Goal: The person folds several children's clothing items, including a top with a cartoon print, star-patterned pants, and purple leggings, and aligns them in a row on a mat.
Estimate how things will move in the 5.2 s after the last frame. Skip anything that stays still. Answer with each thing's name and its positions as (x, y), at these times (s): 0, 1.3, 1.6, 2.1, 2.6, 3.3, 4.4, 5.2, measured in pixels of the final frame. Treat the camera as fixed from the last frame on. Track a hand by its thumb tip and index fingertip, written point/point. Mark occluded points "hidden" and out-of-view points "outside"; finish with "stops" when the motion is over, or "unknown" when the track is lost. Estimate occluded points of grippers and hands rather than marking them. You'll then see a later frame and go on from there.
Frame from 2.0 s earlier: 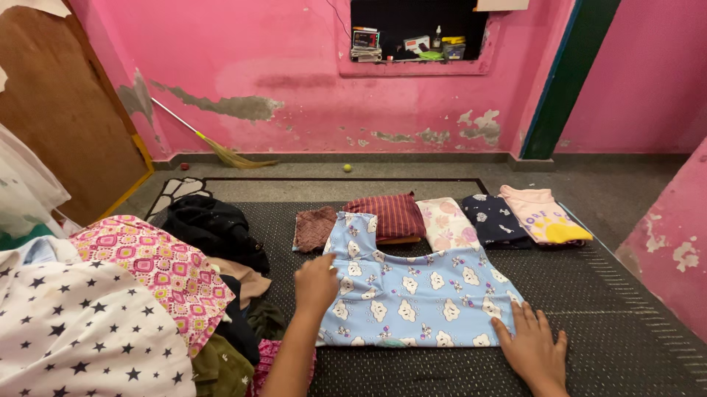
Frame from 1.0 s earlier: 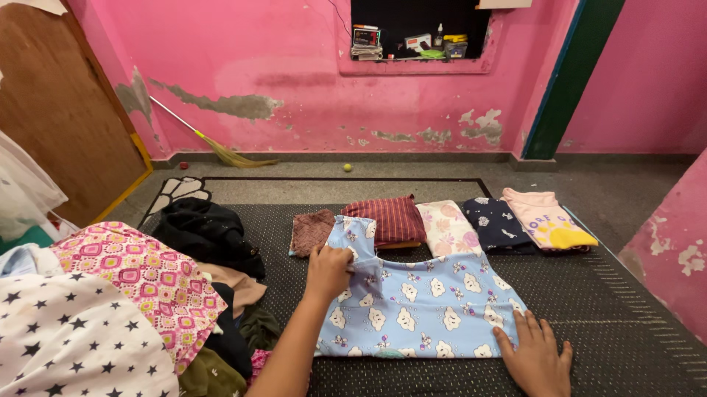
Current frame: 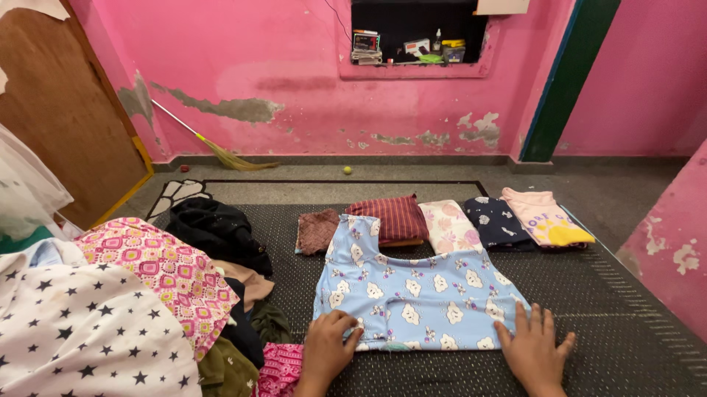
light blue cartoon-print top: (420, 300) (424, 313) stops
left hand: (366, 330)/(360, 329) (322, 291)/(327, 291) (338, 321)/(324, 308) (340, 317)/(331, 297) (336, 321)/(330, 311) (375, 321)/(375, 300) stops
right hand: (499, 324)/(522, 305) (522, 307)/(518, 295) (514, 330)/(505, 319) (510, 336)/(498, 327) (512, 332)/(495, 329) (425, 316)/(447, 294) (385, 341)/(384, 340) (477, 315)/(490, 306)

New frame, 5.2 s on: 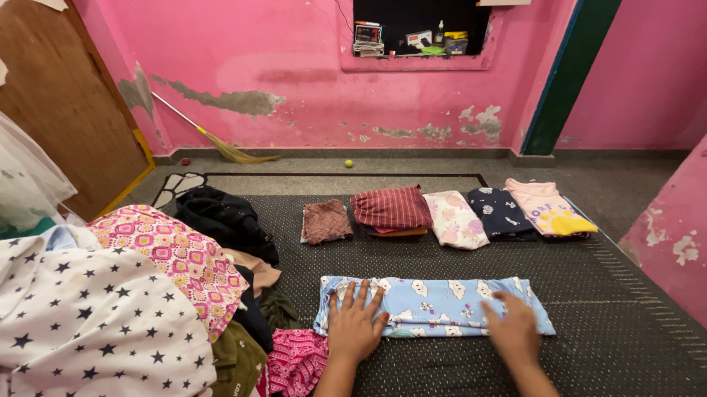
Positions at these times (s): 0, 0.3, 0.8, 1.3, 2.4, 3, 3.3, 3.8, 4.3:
light blue cartoon-print top: (431, 308) (428, 309) (392, 296) (384, 305) (377, 308) (370, 305) (373, 305) (370, 293) (426, 299)
left hand: (385, 313)/(382, 289) (385, 314)/(374, 288) (339, 275)/(358, 278) (376, 302)/(350, 283) (345, 305)/(329, 275) (323, 303)/(300, 278) (336, 292)/(342, 303) (297, 294)/(354, 283) (384, 304)/(383, 294)
right hand: (484, 304)/(496, 296) (510, 311)/(541, 307) (411, 270)/(421, 260) (438, 308)/(443, 309) (415, 312)/(417, 293) (420, 301)/(431, 289) (406, 300)/(418, 290) (402, 318)/(394, 314) (495, 294)/(481, 295)

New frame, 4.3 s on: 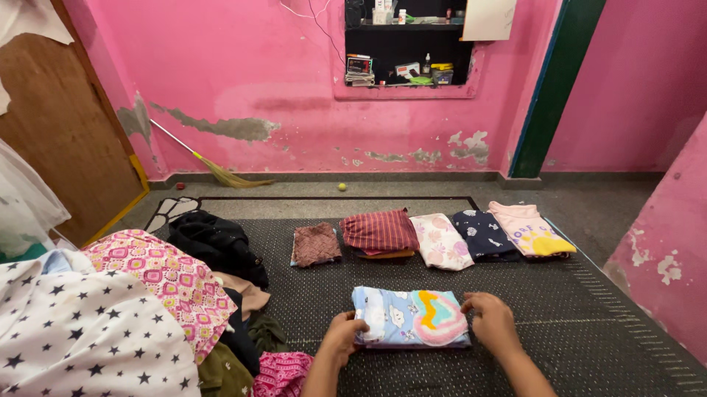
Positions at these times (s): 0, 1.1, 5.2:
light blue cartoon-print top: (411, 318) (428, 308) (534, 221)
left hand: (370, 324)/(369, 313) (383, 289)/(379, 273) unknown
right hand: (478, 311)/(465, 312) (481, 323)/(461, 317) (547, 234)/(540, 233)

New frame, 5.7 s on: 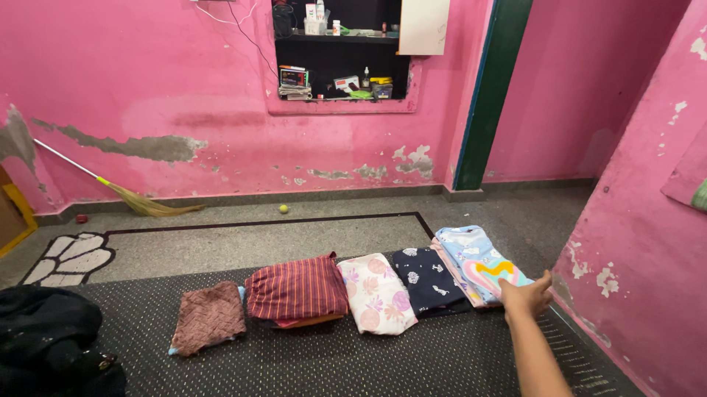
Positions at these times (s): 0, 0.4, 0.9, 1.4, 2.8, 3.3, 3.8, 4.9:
light blue cartoon-print top: (479, 264) (479, 268) (488, 341) stops
white star-patterned pants: hidden hidden outside outside outside outside outside (326, 322)
right hand: (502, 285)/(545, 281) (498, 302)/(527, 301) outside/(390, 380) outside outside outside outside/(285, 380) (413, 238)/(405, 225)

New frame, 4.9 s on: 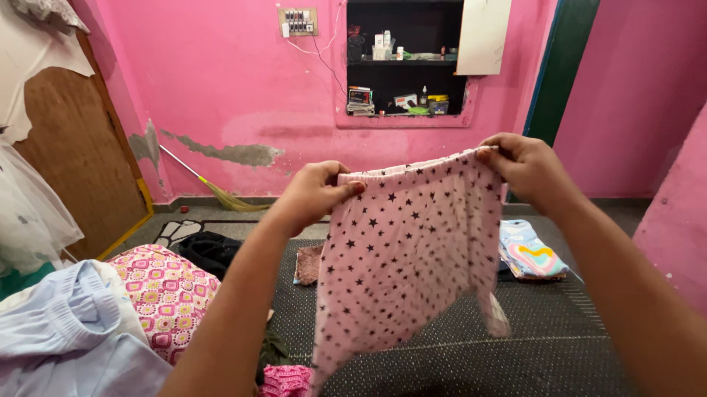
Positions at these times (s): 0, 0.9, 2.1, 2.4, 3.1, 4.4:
white star-patterned pants: (407, 254) (405, 284) (458, 272) (473, 271) (481, 263) (413, 282)
left hand: (361, 187)/(350, 184) (398, 209)/(389, 202) (426, 327)/(420, 311) (406, 336)/(401, 330) (408, 338)/(407, 329) (323, 238)/(324, 228)
right hand: (484, 155)/(479, 153) (433, 222)/(417, 204) (441, 175)/(432, 162) (483, 154)/(478, 140) (496, 144)/(492, 131) (518, 244)/(514, 233)

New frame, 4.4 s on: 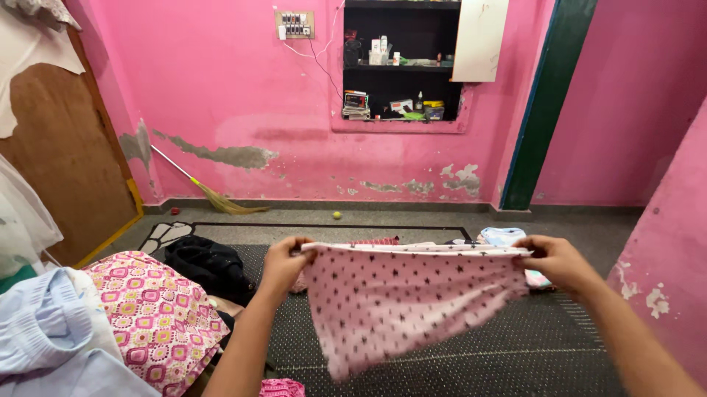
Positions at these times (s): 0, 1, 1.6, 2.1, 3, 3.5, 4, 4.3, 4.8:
white star-patterned pants: (409, 296) (407, 342) (403, 337) (412, 339) (410, 345) (406, 350) (403, 351) (408, 335) (410, 334)
left hand: (313, 252)/(315, 241) (336, 390)/(339, 385) (434, 336)/(434, 318) (360, 308)/(345, 290) (428, 341)/(411, 316) (352, 343)/(333, 319) outside/(337, 392) (329, 355)/(330, 355) (339, 339)/(321, 310)
right hand: (518, 259)/(513, 247) (518, 358)/(498, 343) (441, 337)/(448, 317) (440, 332)/(448, 312) (451, 336)/(452, 324) (449, 339)/(449, 328) (517, 386)/(485, 362) (509, 384)/(487, 356) (508, 357)/(497, 340)

